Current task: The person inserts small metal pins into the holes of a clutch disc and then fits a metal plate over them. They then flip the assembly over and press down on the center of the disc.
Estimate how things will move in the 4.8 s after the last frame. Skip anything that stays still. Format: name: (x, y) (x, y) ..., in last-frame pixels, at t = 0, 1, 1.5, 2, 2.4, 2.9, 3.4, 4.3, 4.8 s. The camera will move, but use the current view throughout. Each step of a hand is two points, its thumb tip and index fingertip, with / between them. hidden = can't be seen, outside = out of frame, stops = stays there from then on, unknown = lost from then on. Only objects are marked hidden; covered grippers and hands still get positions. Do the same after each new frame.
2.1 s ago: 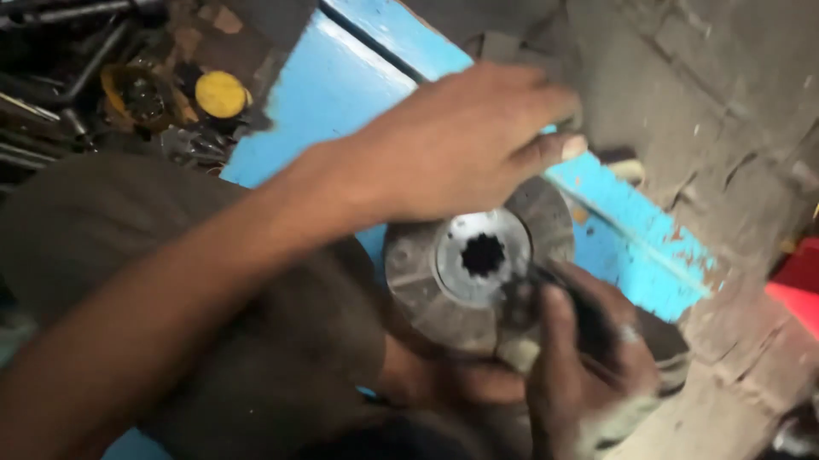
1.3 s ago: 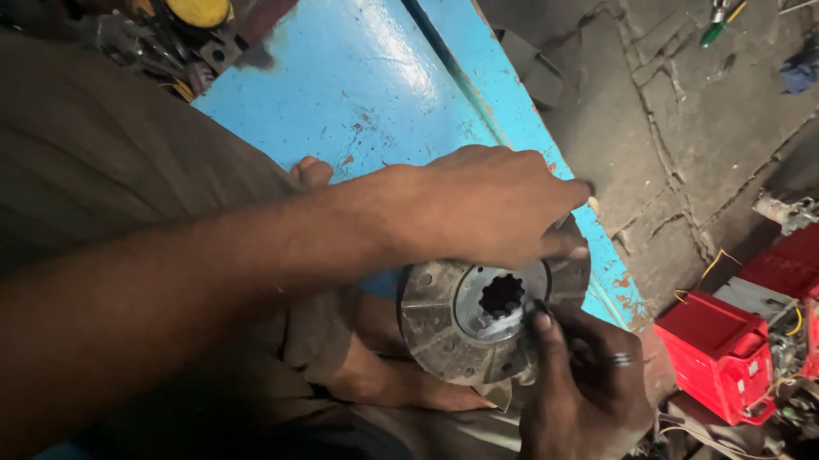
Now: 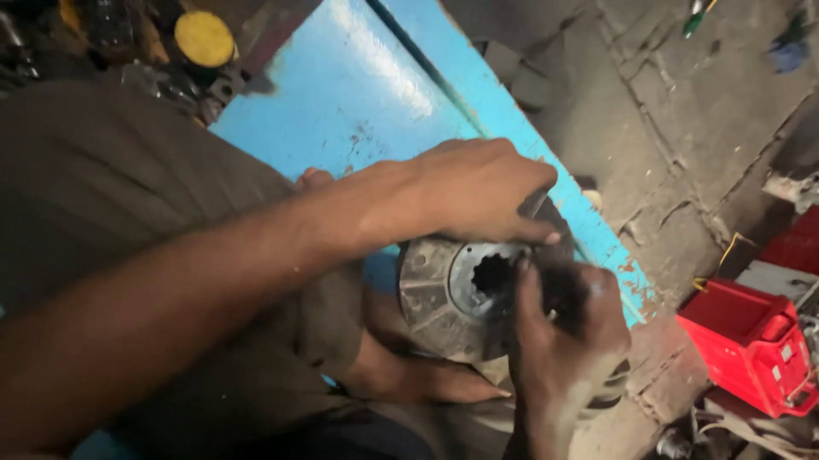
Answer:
dark folded piece of sandpaper: (558, 284) hidden hidden (580, 278) (557, 298) (560, 295) (565, 285) (569, 301) (574, 294)
left hand: (552, 245)/(531, 200) (446, 393)/(459, 374) unknown

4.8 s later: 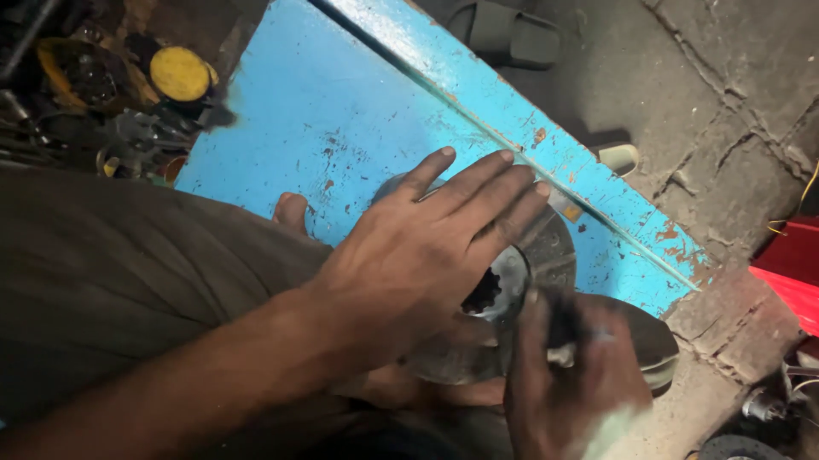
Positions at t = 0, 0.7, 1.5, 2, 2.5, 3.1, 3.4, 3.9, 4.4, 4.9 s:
round clutch disc with splined metal hub: (479, 291) (476, 301) (463, 290) (441, 293) (451, 284) (431, 281) (431, 284) (423, 288) (443, 283) (430, 296)
dark folded piece of sandpaper: (558, 317) (540, 295) (508, 288) hidden hidden hidden (461, 296) (471, 299) (481, 302) hidden
left hand: (488, 326)/(542, 190) (499, 234)/(522, 177) (511, 213)/(539, 204) (496, 241)/(535, 231) (456, 188)/(489, 163) (489, 223)/(505, 196) (429, 199)/(458, 164) (544, 251)/(566, 249) (420, 201)/(446, 154) (535, 243)/(565, 241)
right hand: (527, 302)/(543, 292) (532, 273)/(544, 263) (503, 273)/(510, 257) (443, 307)/(402, 273) (481, 266)/(476, 241) (457, 296)/(438, 260) (462, 277)/(463, 266) (437, 307)/(394, 270) (482, 285)/(488, 272) (450, 314)/(414, 280)

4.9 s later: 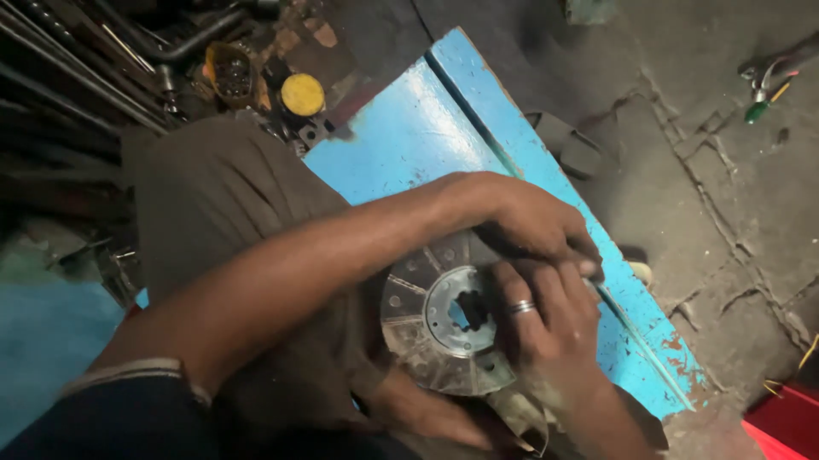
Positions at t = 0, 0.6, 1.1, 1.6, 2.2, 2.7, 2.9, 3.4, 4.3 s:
round clutch disc with splined metal hub: (467, 312) (499, 304) (504, 309) (506, 311) (501, 300) (509, 294) (507, 291) (518, 288) (511, 296)
dark folded piece of sandpaper: hidden hidden (549, 325) (551, 346) (552, 369) (571, 355) (545, 376) (558, 361) (522, 372)
left hand: (576, 272)/(595, 283) (533, 221)/(564, 198) (556, 252)/(581, 240) (560, 251)/(579, 246) (548, 239)/(550, 232) (555, 259)/(551, 226) (551, 261)/(548, 215) (561, 258)/(551, 215) (561, 271)/(563, 225)
right hand: (501, 308)/(488, 266) (536, 284)/(540, 262) (526, 326)/(539, 299) (551, 297)/(562, 292) (548, 341)/(560, 330) (562, 339)/(572, 334) (539, 352)/(552, 343) (546, 349)/(558, 341) (520, 366)/(535, 352)

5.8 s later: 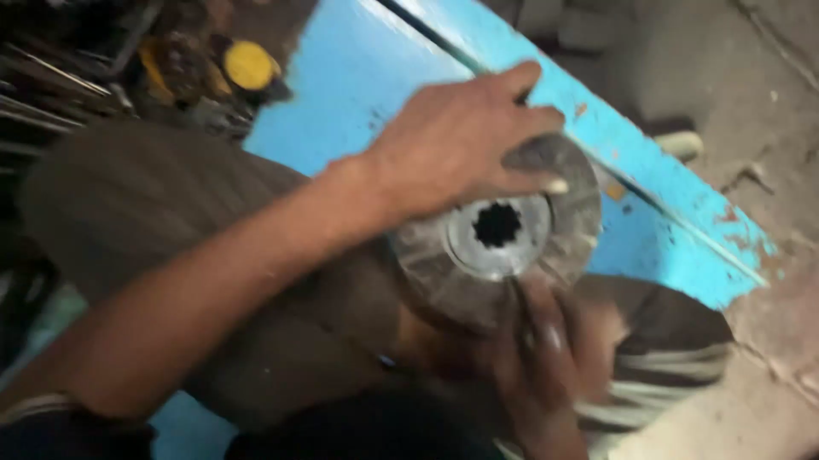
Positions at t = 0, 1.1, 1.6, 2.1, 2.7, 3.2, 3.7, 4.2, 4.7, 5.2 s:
dark folded piece of sandpaper: (522, 313) (519, 302) (532, 271) (538, 274) (509, 290) (529, 291) (498, 295) (472, 298) (533, 295) (517, 295)
left hand: (544, 192)/(545, 127) (552, 193)/(548, 132) (542, 195)/(542, 139) (545, 190)/(546, 128) (549, 190)/(548, 130) (550, 194)/(545, 133) (542, 201)/(542, 143) (537, 204)/(540, 145) (537, 205)/(537, 150) (538, 208)/(534, 153)
right hand: (509, 312)/(518, 288) (521, 274)/(531, 254) (518, 269)/(527, 261) (512, 295)/(514, 259) (534, 282)/(544, 253) (520, 277)/(530, 256) (493, 333)/(493, 276) (514, 308)/(518, 262) (516, 331)/(514, 277) (499, 321)/(502, 271)

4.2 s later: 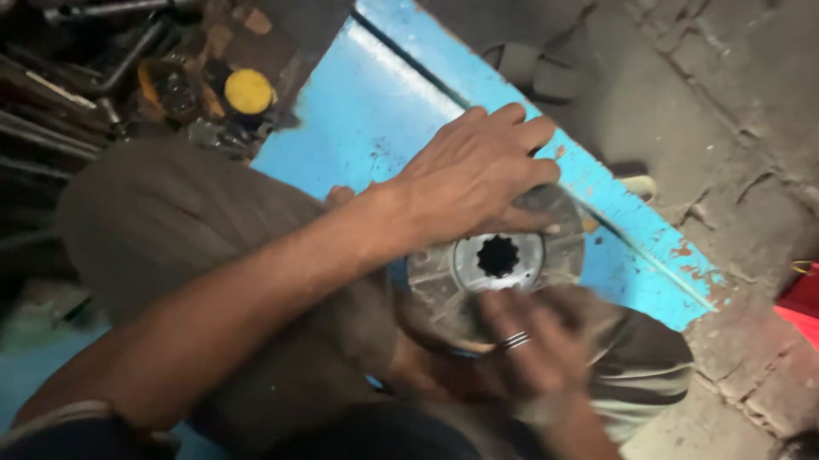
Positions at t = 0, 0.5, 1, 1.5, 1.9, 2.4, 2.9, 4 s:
round clutch disc with splined metal hub: (498, 256) (504, 257) (500, 259) (499, 263) (506, 259) (507, 266) stops
dark folded piece of sandpaper: (479, 317) (535, 315) (523, 314) (496, 322) (546, 268) (543, 300) (496, 261) (474, 288)
left hand: (543, 232)/(547, 180) (543, 233)/(543, 185) (544, 236)/(541, 187) (544, 226)/(547, 177) (547, 237)/(546, 187) (560, 176)/(573, 163) (563, 185)/(576, 188) (562, 184)/(570, 185)
right hand: (517, 327)/(523, 284) (519, 348)/(519, 298) (505, 339)/(509, 292) (526, 312)/(526, 270) (540, 304)/(542, 268) (545, 292)/(546, 256) (514, 249)/(525, 231) (477, 302)/(501, 241)

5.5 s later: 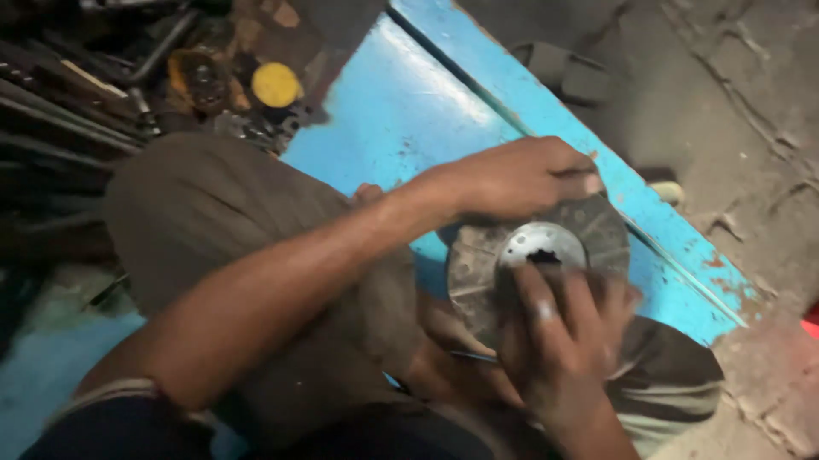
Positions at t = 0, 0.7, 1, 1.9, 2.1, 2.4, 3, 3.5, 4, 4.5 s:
dark folded piece of sandpaper: (509, 294) (510, 283) (514, 290) (523, 289) (537, 306) (641, 349) (624, 352) (608, 340) (588, 350) (527, 314)
right hand: (512, 328)/(511, 278) (523, 303)/(529, 276) (521, 302)/(525, 284) (525, 288)/(533, 266) (536, 291)/(544, 269) (596, 329)/(606, 309) (611, 361)/(623, 334) (630, 348)/(632, 332) (610, 358)/(620, 333) (526, 335)/(533, 292)

